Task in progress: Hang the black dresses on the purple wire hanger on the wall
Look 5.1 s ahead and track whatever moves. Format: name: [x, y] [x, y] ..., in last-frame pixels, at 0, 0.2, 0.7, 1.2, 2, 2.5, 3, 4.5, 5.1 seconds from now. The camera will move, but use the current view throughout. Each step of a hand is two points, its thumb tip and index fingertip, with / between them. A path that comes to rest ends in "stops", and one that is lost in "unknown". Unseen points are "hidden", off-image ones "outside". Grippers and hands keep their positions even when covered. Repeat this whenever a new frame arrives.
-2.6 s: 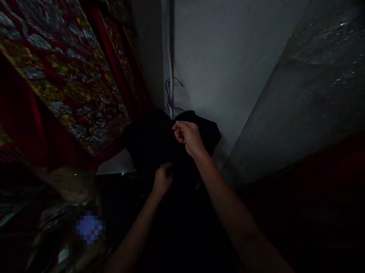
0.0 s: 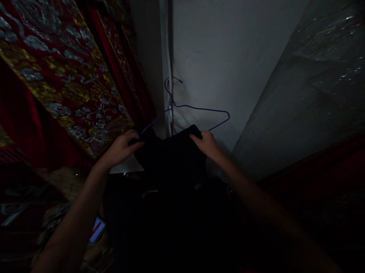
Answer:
black dress: [171, 193] [172, 193] [185, 184] [178, 182] [180, 171] [165, 193] [175, 183] [169, 184] [170, 183]
purple wire hanger: [176, 115] [175, 116] [170, 108] [170, 108] [155, 99] [158, 133] [193, 113] [164, 116] [164, 116]
left hand: [144, 142]/[142, 143] [148, 129]/[153, 119] [141, 117]/[143, 121] [145, 116]/[146, 115] [146, 108]/[148, 109] [169, 128]/[171, 125] unknown
right hand: [189, 135]/[195, 142] [199, 135]/[196, 129] unknown

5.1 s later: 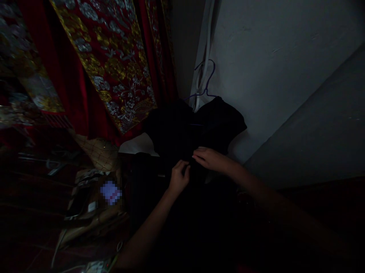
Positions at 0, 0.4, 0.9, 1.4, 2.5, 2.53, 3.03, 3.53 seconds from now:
black dress: [185, 171] [184, 173] [186, 174] [186, 176] [182, 179] [182, 180] [184, 211] [188, 189]
left hand: [189, 166]/[193, 166] [186, 168]/[188, 167] [186, 170]/[188, 170] [192, 151]/[194, 147] [149, 131]/[152, 127] [151, 134]/[153, 130] [194, 147]/[194, 148] [178, 163]/[184, 160]
right hand: [193, 158]/[196, 163] [188, 157]/[189, 162] [194, 152]/[195, 155] [206, 115]/[207, 120] [190, 162]/[191, 167] [190, 163]/[190, 168] [186, 161]/[186, 152] [200, 126]/[200, 126]

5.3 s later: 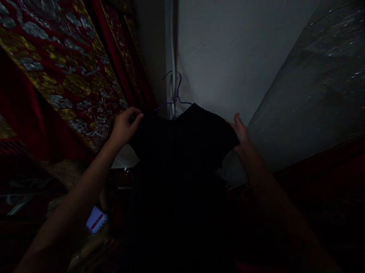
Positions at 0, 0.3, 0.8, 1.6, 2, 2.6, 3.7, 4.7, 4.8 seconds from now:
black dress: [178, 178] [183, 173] [166, 196] [167, 176] [167, 174] [178, 180] [173, 181] [174, 180] [176, 180]
purple wire hanger: [177, 103] [185, 92] [160, 146] [166, 98] [159, 99] [172, 105] stops
left hand: [144, 115]/[145, 113] [156, 109]/[156, 96] [166, 156]/[170, 155] [140, 123]/[141, 119] [155, 139]/[153, 131] [168, 155]/[168, 154] [169, 165]/[169, 162] [174, 178]/[174, 177] [171, 155]/[172, 146]

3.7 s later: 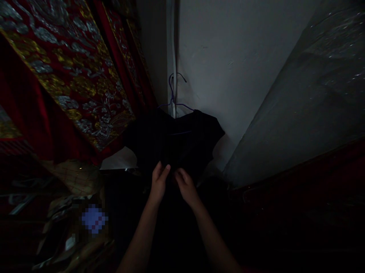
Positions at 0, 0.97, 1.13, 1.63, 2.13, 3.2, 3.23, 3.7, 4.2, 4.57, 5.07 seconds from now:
black dress: [174, 182] [175, 181] [177, 180] [175, 181] [170, 187] [172, 215] [173, 215] [171, 197] [179, 194] [180, 195] [176, 197]
purple wire hanger: [173, 107] [173, 107] [173, 107] [173, 107] [173, 107] [173, 107] [173, 107] [173, 107] [173, 107] [186, 114] [185, 116]
left hand: [170, 165]/[170, 162] [175, 178]/[175, 178] [172, 155]/[173, 146] [166, 123]/[167, 123] [138, 153]/[138, 154] [165, 159]/[168, 158] [165, 160]/[169, 158] [157, 181]/[156, 181] [143, 151]/[142, 155] [139, 159]/[139, 165] [133, 177]/[134, 180]
right hand: [175, 171]/[174, 176] [181, 121]/[180, 127] [179, 124]/[179, 132] [178, 141]/[176, 147] [177, 172]/[178, 179] [169, 162]/[165, 161] [171, 160]/[166, 160] [185, 130]/[185, 135] [201, 127]/[201, 132] [198, 128]/[196, 130] [193, 128]/[194, 135]

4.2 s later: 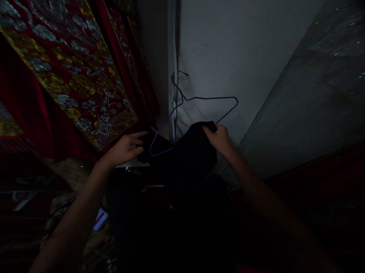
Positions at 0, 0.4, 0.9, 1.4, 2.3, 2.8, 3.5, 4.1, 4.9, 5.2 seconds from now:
black dress: [180, 193] [180, 194] [176, 196] [171, 193] [190, 182] [180, 173] [143, 206] [172, 176] [169, 182] [175, 181]
purple wire hanger: [187, 112] [185, 113] [183, 115] [180, 114] [176, 105] [169, 97] [154, 141] [176, 93] [182, 105] [182, 105]
left hand: [144, 150]/[142, 154] [139, 158]/[140, 164] [133, 176]/[135, 179] [146, 122]/[148, 117] [156, 110]/[155, 117] [150, 111]/[147, 110] [189, 131]/[197, 138] [139, 124]/[136, 119] [152, 169]/[140, 162] [175, 182]/[177, 181]
right hand: [202, 126]/[202, 131] [199, 128]/[197, 129] [194, 127]/[195, 134] [188, 136]/[189, 143] unknown

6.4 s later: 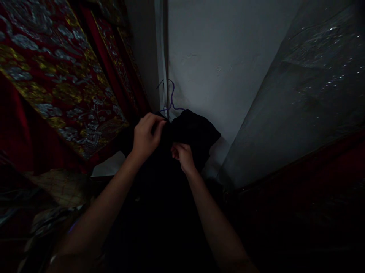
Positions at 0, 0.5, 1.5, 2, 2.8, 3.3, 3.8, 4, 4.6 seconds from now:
black dress: [168, 186] [161, 190] [163, 198] [164, 198] [175, 183] [180, 179] [152, 203] [150, 213] [163, 187]
purple wire hanger: [172, 109] [172, 109] [172, 109] [176, 119] [169, 108] [185, 94] [140, 161] [127, 155] [166, 107]
left hand: [164, 122]/[164, 123] [132, 158]/[135, 159] [141, 169]/[141, 174] [146, 125]/[151, 121] [142, 120]/[147, 116] [155, 111]/[159, 100] [148, 168]/[154, 172] [136, 156]/[130, 164] [156, 153]/[156, 155]
right hand: [174, 142]/[172, 150] [174, 168]/[174, 178] [181, 136]/[184, 142] [189, 142]/[188, 144] unknown

